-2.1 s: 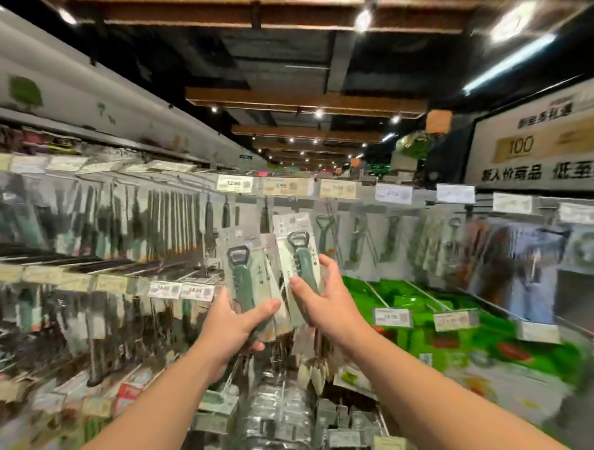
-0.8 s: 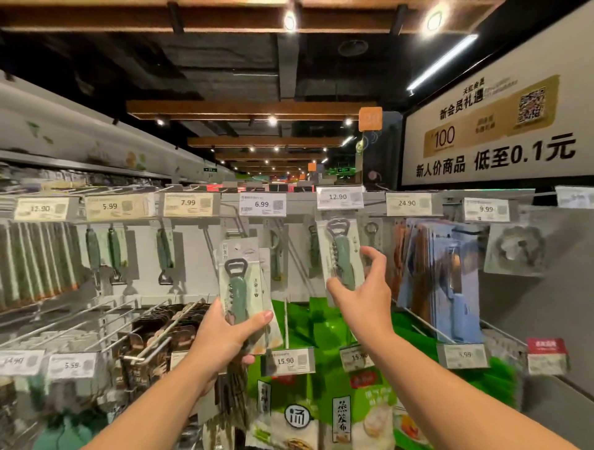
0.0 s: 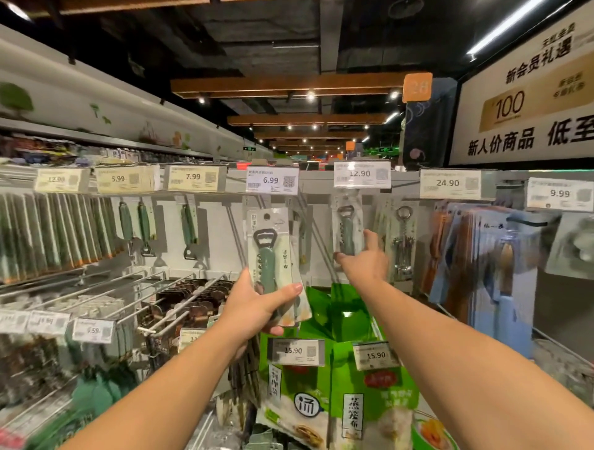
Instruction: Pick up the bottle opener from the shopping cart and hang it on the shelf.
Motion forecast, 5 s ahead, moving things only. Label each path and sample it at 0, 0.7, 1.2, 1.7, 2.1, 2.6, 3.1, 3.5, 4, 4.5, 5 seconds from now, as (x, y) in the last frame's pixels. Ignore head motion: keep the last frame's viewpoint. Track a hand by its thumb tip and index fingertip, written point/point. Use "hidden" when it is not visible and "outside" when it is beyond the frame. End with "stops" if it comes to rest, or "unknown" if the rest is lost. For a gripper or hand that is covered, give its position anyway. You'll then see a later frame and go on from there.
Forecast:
green bottle opener in card pack: (268, 263) (287, 268) (300, 277) (339, 262) (364, 249) (351, 234) (343, 236) (343, 236) (343, 236) hidden hidden
green bottle opener in card pack: hidden hidden (265, 270) (264, 279) (268, 282) (274, 277) (280, 273) (285, 265) (306, 263) (351, 253) (364, 246)
left hand: (302, 288)/(279, 277) (298, 319)/(288, 294) (272, 270)/(280, 281) (271, 271)/(264, 275) (272, 274)/(267, 277) (279, 268)/(273, 271) (284, 263)/(279, 263) (291, 256)/(284, 263) (277, 264)/(280, 270) (271, 275)/(276, 278) (267, 277)/(272, 281)
right hand: (339, 251)/(365, 232) (277, 294)/(302, 288) (298, 281)/(299, 274) (336, 270)/(346, 243) (348, 265)/(373, 236) (348, 253)/(361, 226) (354, 245)/(358, 227) (282, 298)/(292, 256) (296, 283)/(316, 249) (342, 275)/(363, 242) (351, 259)/(375, 229)

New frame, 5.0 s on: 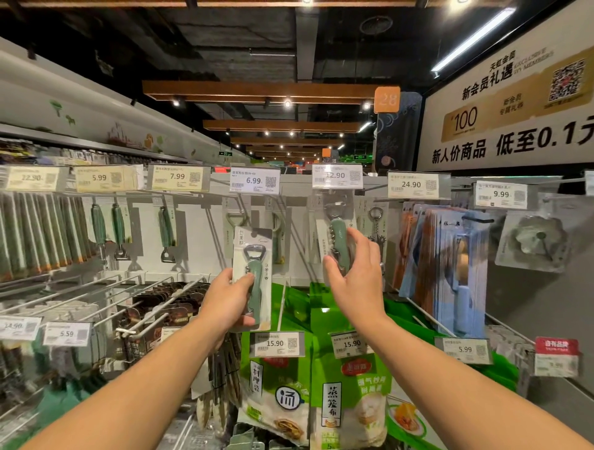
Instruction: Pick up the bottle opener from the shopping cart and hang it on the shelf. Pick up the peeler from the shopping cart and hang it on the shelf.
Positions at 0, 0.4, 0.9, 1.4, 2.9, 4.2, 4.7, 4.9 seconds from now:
green bottle opener in card pack: (339, 241) (328, 234) (326, 234) (326, 234) hidden hidden hidden hidden
green bottle opener in card pack: (252, 278) (256, 276) (266, 267) (285, 258) (328, 233) hidden hidden hidden
left hand: (249, 273)/(253, 277) (253, 270)/(257, 274) (264, 263)/(264, 265) (282, 254)/(278, 264) (263, 284)/(249, 273) outside unknown
right hand: (327, 254)/(349, 226) (322, 260)/(338, 229) (331, 252)/(342, 228) (275, 278)/(296, 249) (320, 251)/(333, 228) outside unknown

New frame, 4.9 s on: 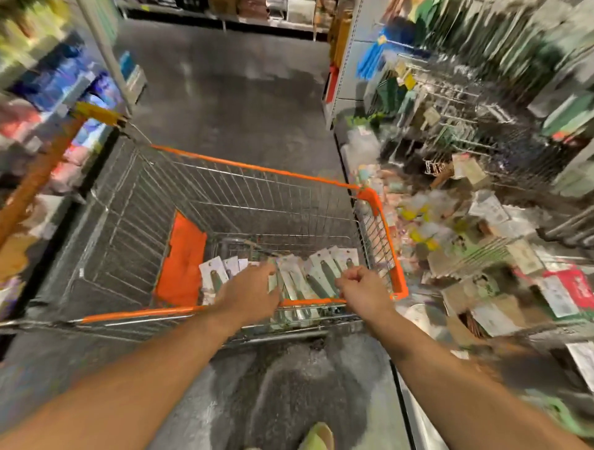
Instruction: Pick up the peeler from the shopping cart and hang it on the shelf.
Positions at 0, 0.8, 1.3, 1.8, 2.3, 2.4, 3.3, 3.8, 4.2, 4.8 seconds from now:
green peeler in card pack: (297, 286) (297, 286) (294, 282) (290, 284) (299, 277) (296, 274) (297, 207) (498, 225) outside hidden
green peeler in card pack: hidden hidden (274, 281) (269, 284) (272, 286) (274, 283) (273, 203) (435, 207) outside hidden
left hand: (280, 288)/(274, 268) (277, 299)/(268, 293) (281, 304)/(280, 300) (281, 298)/(272, 295) (267, 290)/(261, 288) (269, 285)/(264, 287) (284, 187)/(280, 201) (472, 213)/(436, 197) outside unknown
right hand: (335, 281)/(339, 281) (305, 293)/(311, 291) (285, 290)/(307, 289) (275, 290)/(294, 291) (289, 281)/(292, 287) (291, 281)/(292, 282) (286, 208)/(287, 215) (484, 230)/(456, 229) outside unknown

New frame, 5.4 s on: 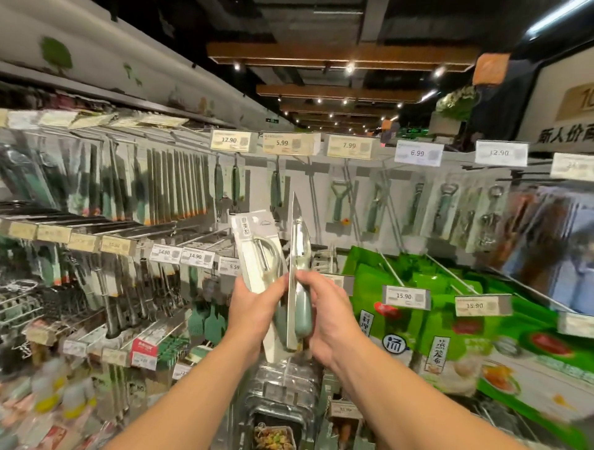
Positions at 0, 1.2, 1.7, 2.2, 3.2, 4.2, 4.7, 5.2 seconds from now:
green peeler in card pack: (300, 274) (427, 211) (399, 210) (395, 209) hidden hidden hidden hidden
green peeler in card pack: (262, 278) (354, 252) (361, 241) (377, 235) (406, 238) (403, 209) (398, 203) (398, 203)
green peeler in card pack: hidden hidden hidden hidden (350, 228) (348, 226) (352, 222) (363, 211)
left hand: (299, 272)/(270, 271) (367, 260)/(343, 248) (372, 249)/(348, 239) (388, 230)/(360, 224) (356, 218)/(348, 221) (357, 222)/(344, 222) (355, 221)/(348, 217) (370, 220)/(358, 214)
right hand: (290, 276)/(287, 279) (422, 237)/(436, 205) (399, 225)/(403, 201) (397, 232)/(396, 226) (395, 252)/(407, 226) (397, 227)/(405, 205) (395, 229)/(394, 221) (344, 251)/(369, 212)

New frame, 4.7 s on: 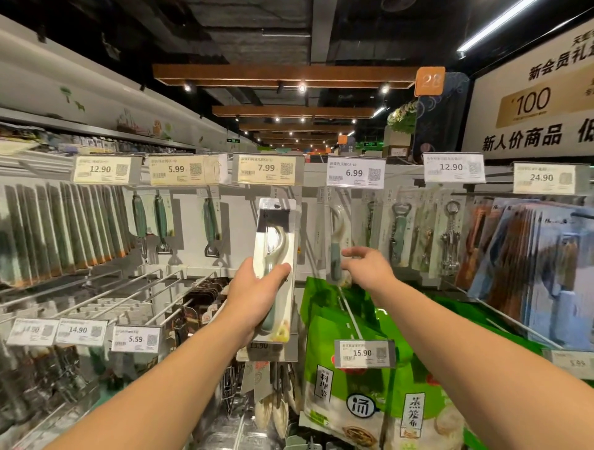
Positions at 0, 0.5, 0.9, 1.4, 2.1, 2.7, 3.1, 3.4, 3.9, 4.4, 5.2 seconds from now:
green peeler in card pack: (275, 271) (286, 256) (293, 255) (337, 256) (346, 248) (340, 236) (340, 236) (340, 236) hidden hidden hidden
green peeler in card pack: hidden hidden (273, 290) (259, 276) (262, 278) (272, 271) (292, 251) (318, 257) (357, 254) (348, 249) (337, 241)
left hand: (287, 263)/(280, 258) (306, 261)/(289, 255) (275, 247)/(281, 255) (260, 278)/(262, 270) (261, 282)/(263, 272) (274, 271)/(271, 264) (302, 259)/(286, 255) (276, 263)/(278, 266) (253, 282)/(249, 289) (265, 294)/(256, 287) (304, 304)/(291, 284)
right hand: (343, 263)/(342, 252) (272, 309)/(305, 249) (294, 285)/(311, 245) (336, 286)/(353, 241) (340, 277)/(357, 239) (341, 272)/(350, 241) (294, 290)/(308, 248) (318, 294)/(327, 254) (348, 282)/(363, 245) (343, 280)/(358, 245) (349, 275)/(348, 267)

